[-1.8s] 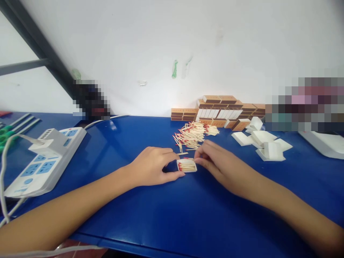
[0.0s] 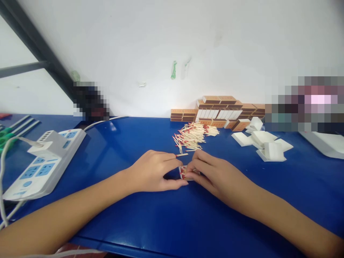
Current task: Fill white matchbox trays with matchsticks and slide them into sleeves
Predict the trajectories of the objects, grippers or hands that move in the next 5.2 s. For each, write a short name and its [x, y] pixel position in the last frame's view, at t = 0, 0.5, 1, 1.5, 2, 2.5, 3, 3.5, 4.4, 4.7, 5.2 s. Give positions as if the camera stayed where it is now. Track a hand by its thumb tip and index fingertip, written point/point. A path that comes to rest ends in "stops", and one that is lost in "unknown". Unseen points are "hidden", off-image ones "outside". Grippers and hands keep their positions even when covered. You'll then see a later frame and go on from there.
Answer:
white matchbox tray: [187, 173] [189, 171] [188, 169] [186, 161] [186, 163] [186, 165] [190, 169] [189, 170] [190, 171] stops
red-tipped matchstick: hidden hidden [201, 141] [205, 141] [190, 159] [187, 164] hidden hidden hidden hidden hidden
left hand: [188, 182]/[181, 170] [186, 180]/[182, 166] [185, 178]/[181, 165] [182, 169]/[179, 159] [183, 171]/[180, 161] [184, 174]/[181, 163] [186, 178]/[184, 165] [187, 179]/[183, 166] [188, 180]/[184, 167] stops
right hand: [188, 173]/[189, 177] [206, 143]/[208, 144] [203, 142]/[206, 145] [210, 143]/[213, 147] [196, 161]/[198, 165] [196, 166]/[192, 167] [194, 163]/[189, 158] [195, 166]/[192, 169] [199, 169]/[197, 172] [200, 170]/[201, 176] [204, 160]/[200, 163]

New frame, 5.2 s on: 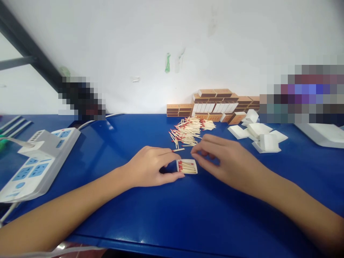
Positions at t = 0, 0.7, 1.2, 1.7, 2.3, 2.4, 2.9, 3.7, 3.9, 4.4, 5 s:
white matchbox tray: [187, 167] [186, 165] [185, 165] [185, 164] [185, 165] [185, 166] [186, 167] [187, 168] [184, 161] stops
red-tipped matchstick: [178, 150] [178, 150] [178, 150] [178, 150] [178, 150] [178, 150] [178, 150] [180, 152] [185, 148] [183, 158] hidden
left hand: [184, 175]/[181, 162] [182, 173]/[180, 161] [182, 173]/[178, 163] [182, 174]/[178, 162] [183, 175]/[178, 164] [183, 175]/[178, 164] [183, 176]/[179, 165] [183, 177]/[179, 165] [180, 169]/[176, 159] stops
right hand: [198, 153]/[195, 157] [196, 153]/[195, 155] [191, 163]/[191, 165] [190, 162]/[193, 163] [191, 164]/[193, 167] [191, 164]/[193, 166] [189, 158]/[190, 160] [186, 150]/[187, 152] [192, 147]/[193, 150] [188, 159]/[189, 161] [205, 135]/[207, 135]

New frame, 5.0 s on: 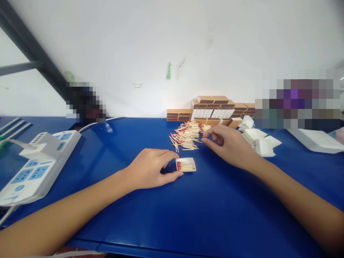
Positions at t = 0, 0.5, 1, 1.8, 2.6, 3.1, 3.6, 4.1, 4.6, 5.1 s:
red-tipped matchsticks: hidden hidden [204, 132] [195, 143] [184, 161] [192, 158] [190, 149] [180, 156] [182, 157] hidden
right hand: [204, 139]/[207, 139] [206, 126]/[208, 128] [205, 132]/[211, 132] [198, 142]/[203, 144] [187, 160]/[186, 163] [196, 160]/[201, 161] [189, 154]/[189, 151] [182, 156]/[182, 158] [186, 157]/[186, 160] [201, 137]/[201, 141]

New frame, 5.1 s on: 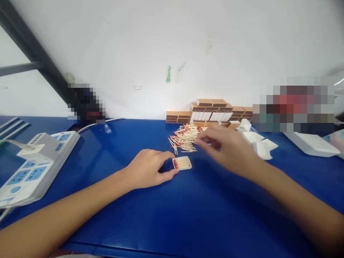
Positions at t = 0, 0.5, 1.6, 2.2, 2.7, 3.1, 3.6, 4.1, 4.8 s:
white matchbox tray: [182, 163] [184, 166] [183, 157] [181, 150] [180, 149] [181, 150] [183, 154] [181, 155] [181, 156]
brown matchbox sleeve: [233, 125] [233, 125] [231, 119] [197, 142] [212, 147] [201, 149] [197, 149] [200, 150] [195, 153]
left hand: [176, 170]/[175, 161] [176, 173]/[176, 164] [176, 166]/[174, 154] [175, 160]/[173, 149] [175, 159]/[172, 149] [175, 161]/[173, 149] [177, 165]/[175, 153] [175, 163]/[175, 152] [179, 164]/[183, 149]
right hand: [200, 140]/[200, 144] [248, 111]/[249, 109] [232, 116]/[233, 114] [197, 134]/[196, 139] [205, 139]/[200, 147] [200, 142]/[193, 144] [192, 143]/[189, 144] [188, 146]/[188, 146] [195, 140]/[186, 144]

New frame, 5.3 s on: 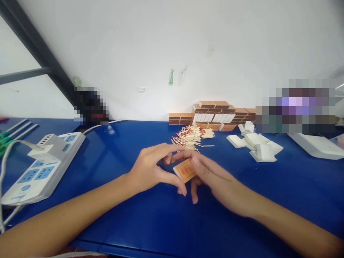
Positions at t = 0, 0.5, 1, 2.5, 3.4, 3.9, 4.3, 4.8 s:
brown matchbox sleeve: [185, 171] [189, 156] [183, 143] [187, 112] stops
white matchbox tray: hidden hidden hidden [251, 143] [185, 178] [187, 172] [187, 173] [185, 166]
red-tipped matchstick: [208, 146] [208, 146] [208, 146] [208, 146] [206, 145] [186, 174] [187, 174] [184, 166]
left hand: [191, 195]/[186, 151] [185, 159]/[186, 145] [184, 152]/[185, 137] [171, 150]/[168, 150] [182, 188]/[178, 173] [185, 182]/[177, 169] [185, 181]/[178, 169] [182, 174]/[177, 163]
right hand: [193, 156]/[174, 159] [203, 142]/[184, 136] [211, 134]/[198, 131] [242, 139]/[264, 140] [211, 145]/[215, 147] [193, 166]/[194, 170] [191, 152]/[195, 155] [197, 151]/[200, 153]

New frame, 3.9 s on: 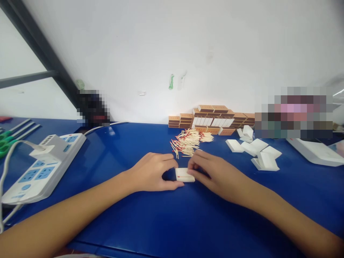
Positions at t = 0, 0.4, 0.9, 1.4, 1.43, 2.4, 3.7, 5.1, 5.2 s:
red-tipped matchstick: [184, 177] [185, 177] [183, 169] [184, 170] [184, 170] [185, 172] hidden hidden hidden
red-tipped matchstick: hidden hidden [191, 153] [192, 154] [191, 154] [184, 168] hidden hidden hidden
left hand: [183, 184]/[176, 172] [183, 184]/[176, 172] [181, 177]/[175, 166] [181, 176]/[176, 166] [181, 176]/[176, 166] [182, 178]/[178, 167] [184, 180]/[178, 168] [186, 186]/[179, 176] [186, 187]/[179, 175]
right hand: [192, 169]/[192, 174] [190, 155]/[194, 158] [196, 154]/[199, 157] [197, 154]/[199, 157] [197, 154]/[199, 156] [188, 167]/[189, 169] [191, 171]/[187, 169] [191, 178]/[194, 182] [189, 179]/[194, 182]

